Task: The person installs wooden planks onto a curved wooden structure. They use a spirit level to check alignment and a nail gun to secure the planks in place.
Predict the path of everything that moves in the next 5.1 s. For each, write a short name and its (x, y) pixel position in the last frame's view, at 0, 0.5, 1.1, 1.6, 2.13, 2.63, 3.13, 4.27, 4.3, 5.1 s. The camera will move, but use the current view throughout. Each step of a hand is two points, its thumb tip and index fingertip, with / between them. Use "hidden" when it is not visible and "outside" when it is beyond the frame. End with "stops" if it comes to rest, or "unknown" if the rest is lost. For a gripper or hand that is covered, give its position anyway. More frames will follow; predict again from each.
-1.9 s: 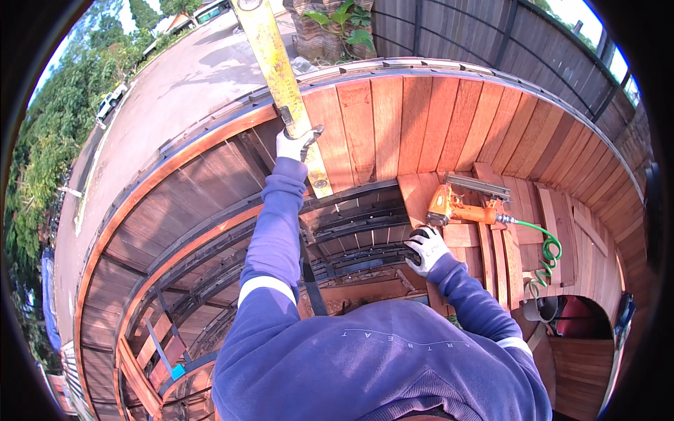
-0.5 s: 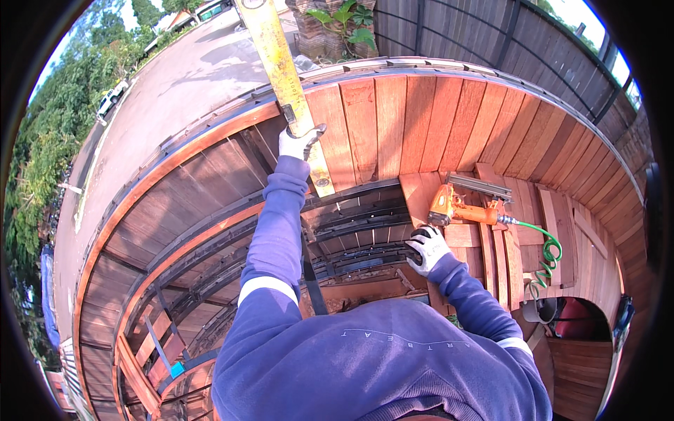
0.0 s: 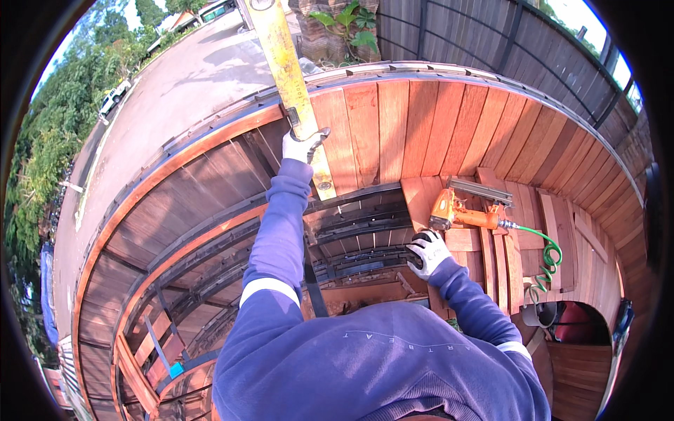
right hand: (412, 262)/(411, 249) (411, 262)/(411, 249) (412, 261)/(411, 248) (412, 261)/(411, 249) (412, 262)/(411, 248) (412, 263)/(411, 248) (413, 262)/(411, 248) (339, 105)/(331, 81) (338, 105)/(330, 82) (335, 111)/(323, 83)

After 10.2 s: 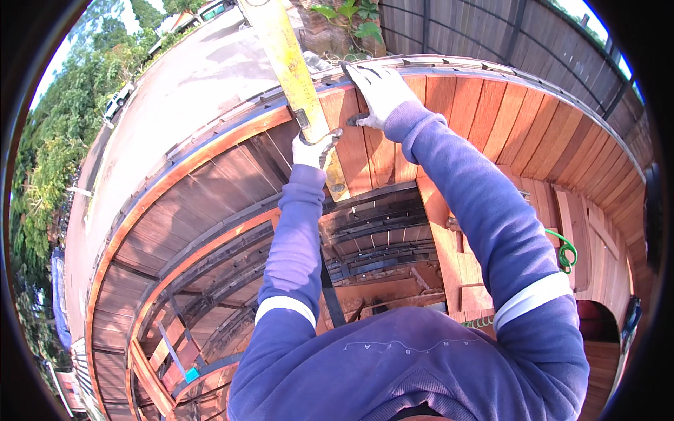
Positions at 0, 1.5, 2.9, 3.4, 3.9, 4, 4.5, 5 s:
left hand: (338, 132)/(328, 128) (345, 177)/(340, 165) stops
right hand: (355, 116)/(350, 66) (355, 118)/(345, 77) stops

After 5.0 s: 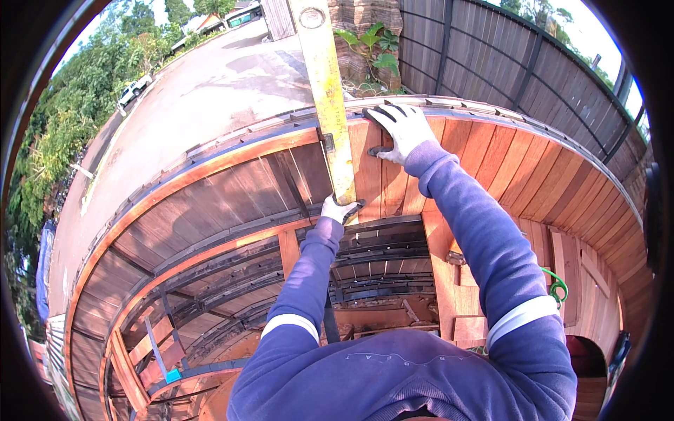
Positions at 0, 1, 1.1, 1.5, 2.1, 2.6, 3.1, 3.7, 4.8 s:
yellow spirit level: (331, 107) (326, 110) (325, 110) (310, 104) (325, 106) (330, 108) (335, 109) (331, 107) (331, 115)
orange pneumatic nail gun: (454, 255) (454, 255) (454, 255) (475, 245) (478, 229) (420, 201) (393, 178) (381, 177) (395, 242)
left hand: (357, 203)/(351, 191) (357, 172)/(342, 158) (360, 171)/(343, 158) (353, 169)/(337, 159) (359, 169)/(344, 161) (356, 170)/(344, 160) (357, 172)/(342, 162) (352, 163)/(340, 158) (364, 170)/(346, 163)

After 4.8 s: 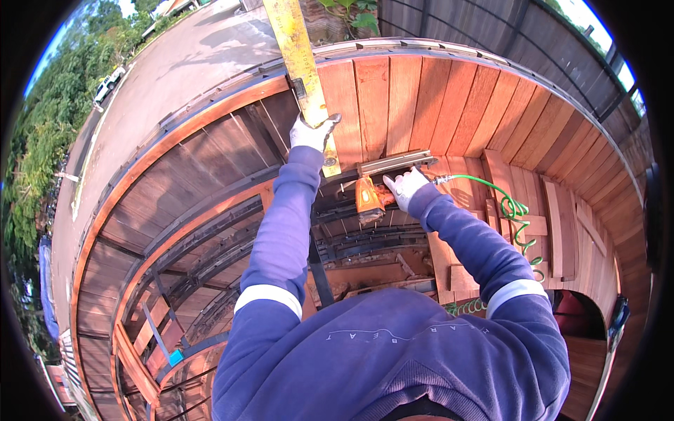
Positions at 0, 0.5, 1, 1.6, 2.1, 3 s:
yellow spirit level: (301, 65) (301, 62) (299, 64) (299, 62) (298, 61) (195, 154)
orange pneumatic nail gun: (379, 189) (369, 191) (374, 192) (377, 193) (380, 196) (472, 201)
left hand: (340, 117)/(321, 112) (339, 117)/(321, 116) (337, 118)/(321, 115) (337, 118)/(320, 115) (338, 117)/(321, 115) (254, 191)/(240, 182)
right hand: (397, 192)/(387, 177) (384, 196)/(376, 180) (391, 195)/(382, 180) (392, 198)/(383, 182) (400, 201)/(389, 181) (472, 217)/(482, 184)

